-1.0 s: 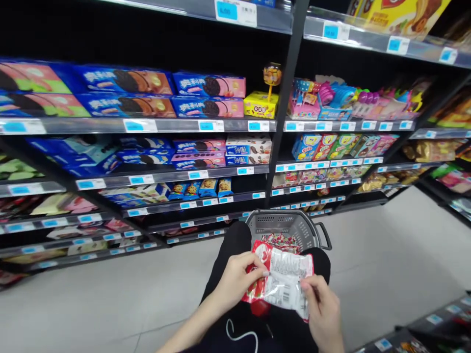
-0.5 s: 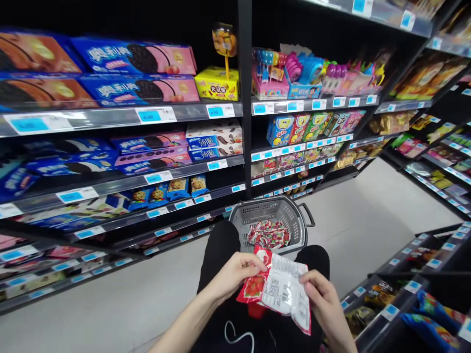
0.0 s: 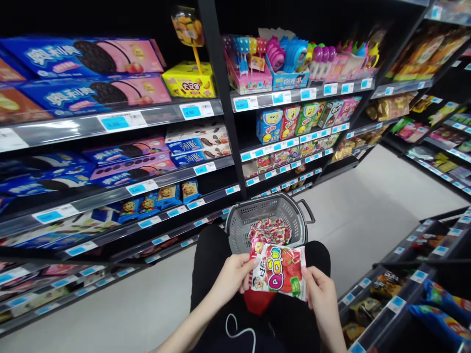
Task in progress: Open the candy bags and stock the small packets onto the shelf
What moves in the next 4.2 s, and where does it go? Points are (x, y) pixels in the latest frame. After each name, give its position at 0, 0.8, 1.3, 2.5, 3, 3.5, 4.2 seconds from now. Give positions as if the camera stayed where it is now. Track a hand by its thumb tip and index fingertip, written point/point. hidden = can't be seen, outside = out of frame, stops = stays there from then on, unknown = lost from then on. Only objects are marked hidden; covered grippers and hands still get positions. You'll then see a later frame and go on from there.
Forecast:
red and white candy packet: (277, 270) (282, 259) (288, 257) (273, 248) (287, 228) hidden hidden
left hand: (262, 260)/(255, 273) (270, 251)/(269, 240) (267, 252)/(266, 256) (263, 235)/(265, 229) (268, 158)/(265, 152) (274, 157)/(272, 155) (266, 257)/(260, 266)
right hand: (303, 267)/(302, 284) (304, 263)/(305, 257) (305, 265)/(308, 263) (286, 249)/(285, 247) (293, 233)/(292, 231) (311, 257)/(316, 250) (300, 255)/(291, 241)

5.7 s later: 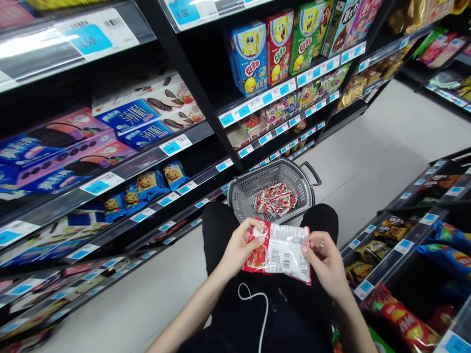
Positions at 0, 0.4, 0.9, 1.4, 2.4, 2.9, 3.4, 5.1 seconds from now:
red and white candy packet: (278, 250) (285, 247) (288, 247) (290, 244) (284, 252) (279, 243) (270, 243) hidden
left hand: (268, 240)/(266, 236) (264, 249)/(273, 236) (270, 237)/(258, 255) (269, 239)/(260, 257) (253, 237)/(256, 237) (255, 236)/(251, 208) (260, 230)/(259, 219) (249, 114)/(245, 112)
right hand: (306, 248)/(305, 245) (311, 249)/(308, 241) (314, 242)/(320, 258) (317, 243)/(318, 258) (313, 265)/(305, 267) (317, 263)/(315, 245) (289, 248)/(284, 237) unknown

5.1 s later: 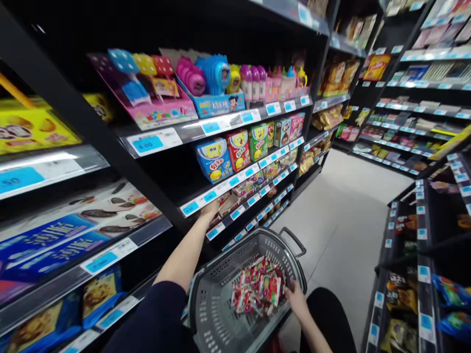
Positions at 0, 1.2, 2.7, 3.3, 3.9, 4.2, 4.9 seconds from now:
red and white candy packet: hidden outside (281, 345) outside (275, 349) (271, 350) (271, 349)
left hand: (221, 200)/(217, 198) outside/(251, 322) outside/(265, 345) (259, 344)/outside (259, 343)/outside unknown

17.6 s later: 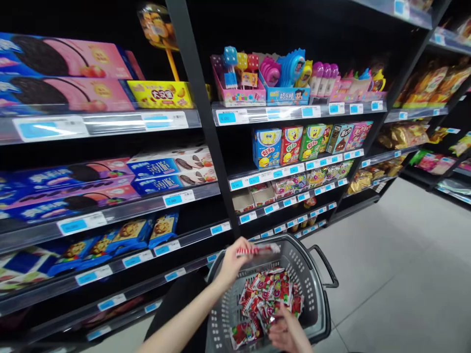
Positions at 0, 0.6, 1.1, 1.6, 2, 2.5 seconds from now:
red and white candy packet: (258, 251) (248, 323) (256, 332) (253, 334) (255, 336) (263, 331)
left hand: (250, 253)/(246, 255) (226, 317)/(233, 284) (246, 332)/(249, 319) (246, 328)/(243, 329) (241, 326)/(244, 321) (249, 325)/(249, 331)

